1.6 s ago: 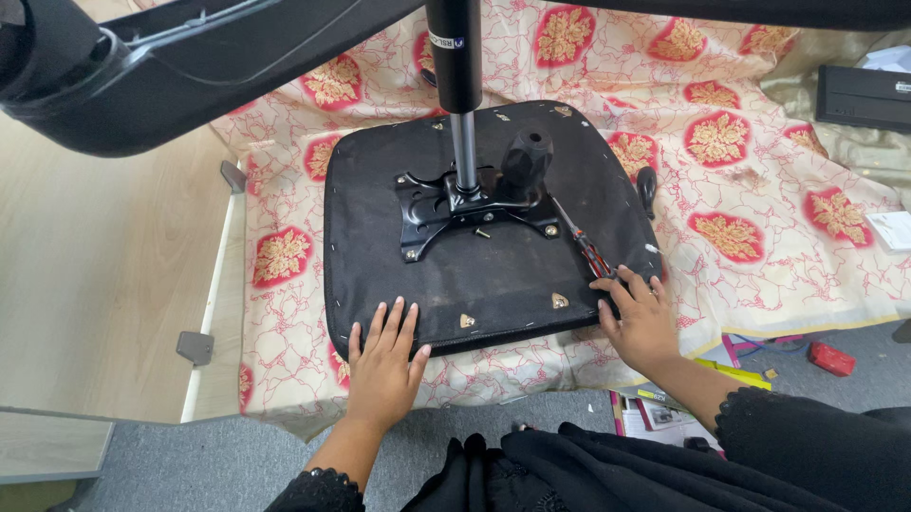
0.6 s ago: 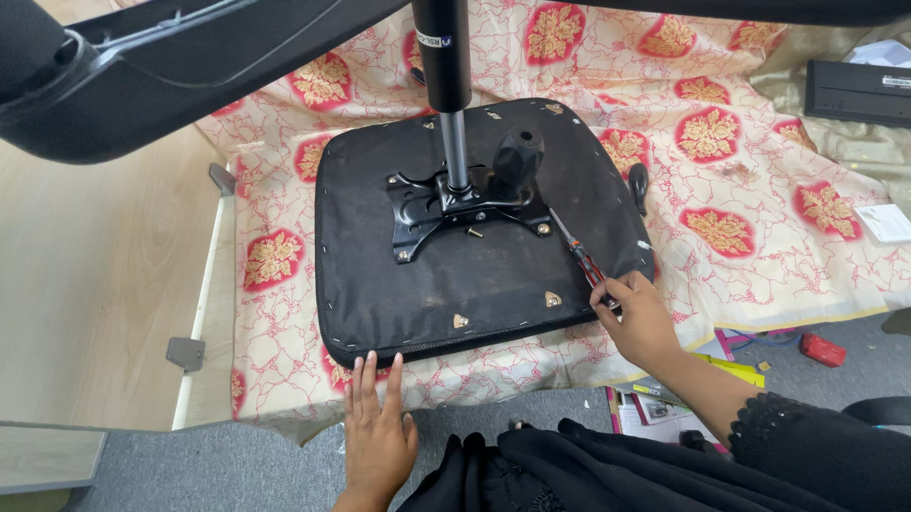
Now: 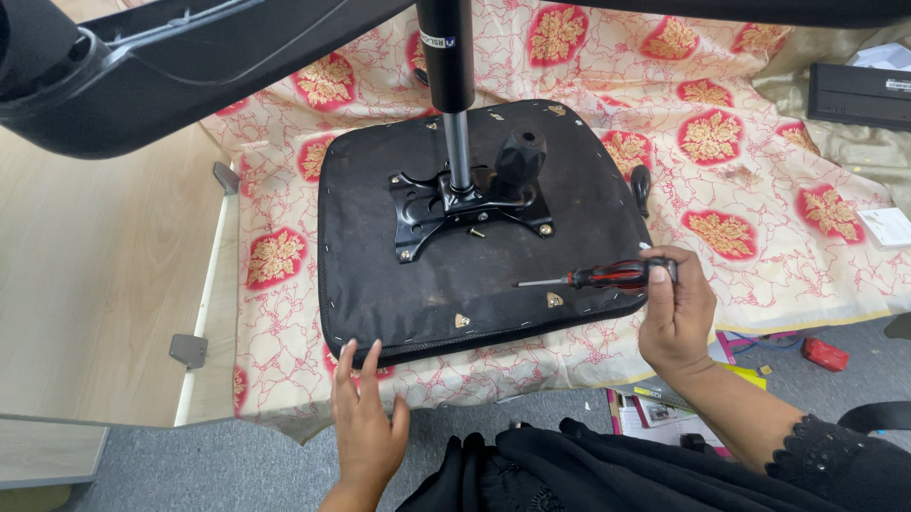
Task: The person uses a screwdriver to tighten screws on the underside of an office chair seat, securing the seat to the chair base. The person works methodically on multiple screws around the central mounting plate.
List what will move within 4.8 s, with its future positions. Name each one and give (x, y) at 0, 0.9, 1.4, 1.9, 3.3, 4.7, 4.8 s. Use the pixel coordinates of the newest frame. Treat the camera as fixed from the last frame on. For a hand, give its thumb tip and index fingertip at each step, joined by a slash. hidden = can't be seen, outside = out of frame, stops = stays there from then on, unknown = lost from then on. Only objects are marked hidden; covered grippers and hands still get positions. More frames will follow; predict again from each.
red and black screwdriver: (598, 277) (516, 296) (496, 292) (466, 286) (453, 293) stops
left hand: (399, 397)/(374, 345) (457, 350)/(459, 316) (453, 350)/(457, 328) (452, 353)/(456, 329) stops
right hand: (658, 265)/(647, 255) (545, 275)/(539, 267) (509, 277)/(512, 260) (477, 275)/(453, 256) (422, 292)/(459, 278) (459, 288)/(434, 278) (469, 289)/(437, 287)

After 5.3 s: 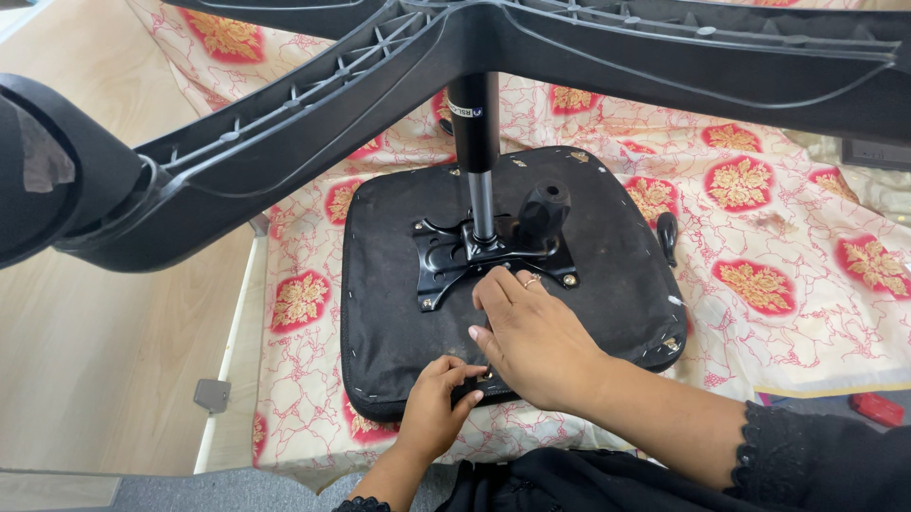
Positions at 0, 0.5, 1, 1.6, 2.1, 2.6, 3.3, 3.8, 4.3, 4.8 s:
red and black screwdriver: (488, 345) (486, 347) (487, 349) (488, 350) (488, 324) (507, 346) (507, 341) (504, 346) (501, 351) (498, 356)
small metal screw: (487, 374) (484, 375) (481, 377) (477, 383) (479, 377) (492, 384) stops
left hand: (482, 398)/(482, 370) (480, 397)/(482, 371) (472, 410)/(458, 346) (466, 415)/(464, 345) (467, 413)/(467, 342) (468, 420)/(468, 348) stops
right hand: (477, 333)/(485, 305) (499, 350)/(485, 352) (484, 344)/(506, 308) (476, 333)/(473, 311) (470, 335)/(474, 312) (492, 342)/(522, 305) (487, 324)/(479, 306) (487, 346)/(492, 317) (472, 347)/(473, 320) (512, 351)/(496, 356)

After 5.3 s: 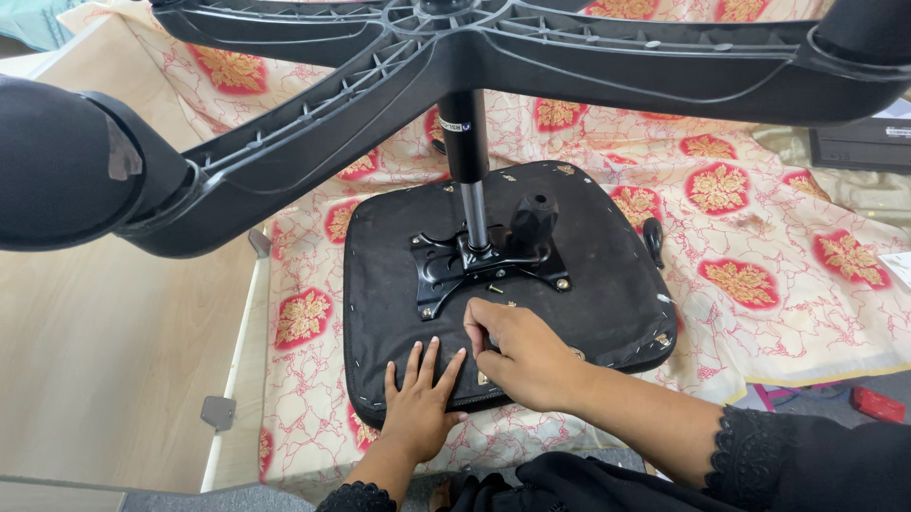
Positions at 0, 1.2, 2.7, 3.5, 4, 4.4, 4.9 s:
right hand: (484, 355)/(485, 341) (475, 335)/(476, 316) (483, 335)/(483, 304) (479, 335)/(503, 308) (475, 343)/(459, 323) (461, 336)/(467, 321) (466, 338)/(479, 319)

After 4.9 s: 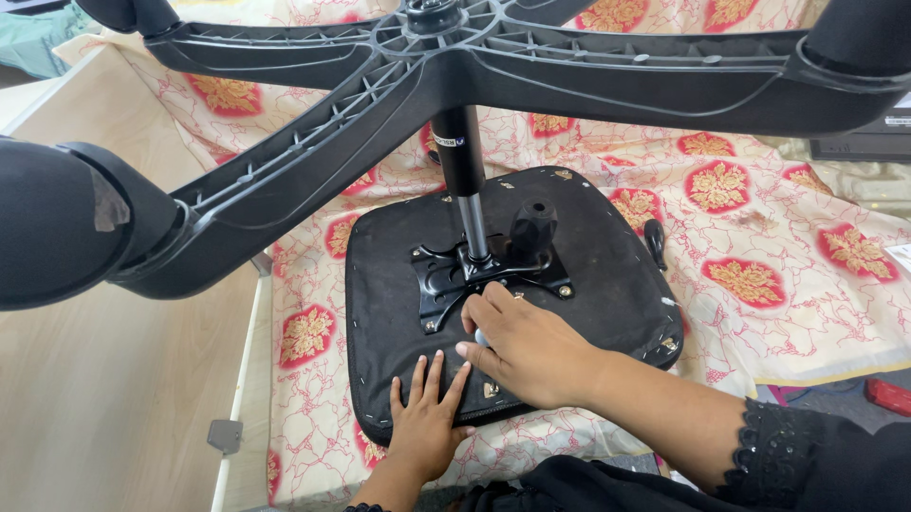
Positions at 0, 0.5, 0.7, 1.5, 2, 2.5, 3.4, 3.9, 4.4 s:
red and black screwdriver: (484, 343) (485, 344) (502, 360) (487, 342) (488, 340) (490, 356) hidden hidden hidden
right hand: (467, 353)/(479, 333) (490, 352)/(483, 343) (495, 334)/(490, 319) (490, 345)/(475, 339) (486, 342)/(480, 325) (493, 348)/(465, 343) (484, 348)/(482, 325) (485, 344)/(475, 328) (488, 373)/(487, 358)

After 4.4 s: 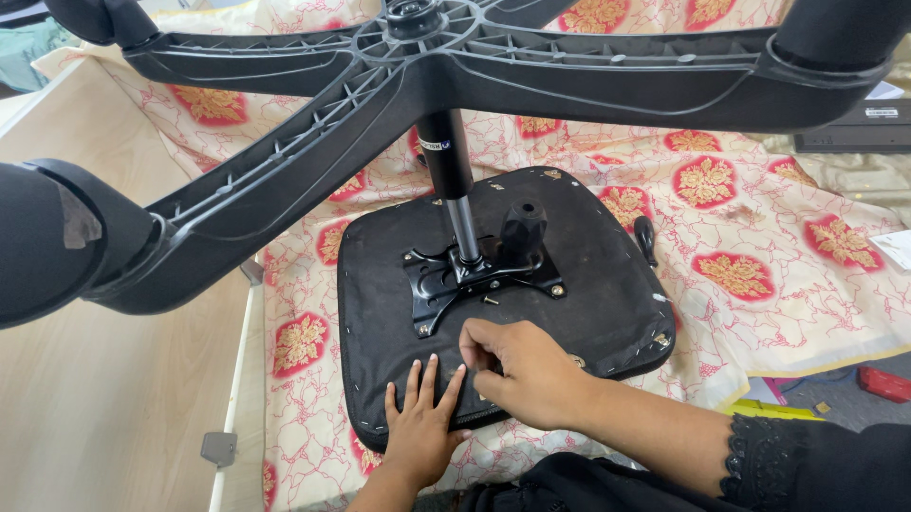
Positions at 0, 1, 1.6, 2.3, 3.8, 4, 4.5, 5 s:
red and black screwdriver: hidden hidden (510, 382) hidden (523, 338) stops
left hand: (471, 437)/(463, 367) (470, 439)/(468, 371) (469, 438)/(468, 370) (469, 440)/(469, 372) (464, 437)/(479, 382) (462, 438)/(479, 381) (463, 440)/(483, 390) (486, 417)/(493, 388)
right hand: (482, 378)/(480, 363) (491, 365)/(477, 344) (526, 384)/(483, 355) (486, 365)/(470, 352) (549, 370)/(549, 359) (548, 372)/(548, 361) stops

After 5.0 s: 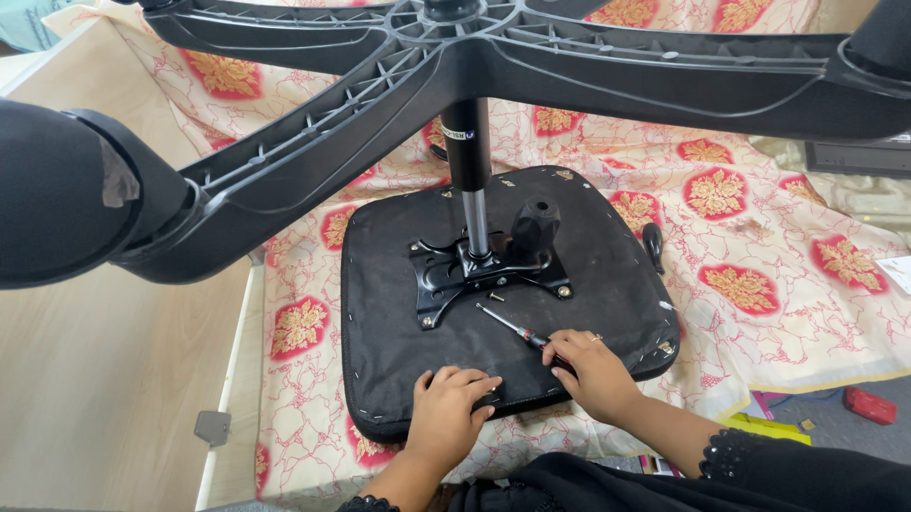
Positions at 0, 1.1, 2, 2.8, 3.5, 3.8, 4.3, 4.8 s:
left hand: (490, 412)/(497, 383) (516, 384)/(487, 378) (499, 374)/(483, 395) (488, 384)/(487, 379) (491, 386)/(483, 386) (494, 373)/(477, 402) (492, 390)/(495, 383) (497, 387)/(488, 385)
right hand: (557, 374)/(552, 363) (561, 378)/(553, 367) (581, 359)/(573, 347) stops

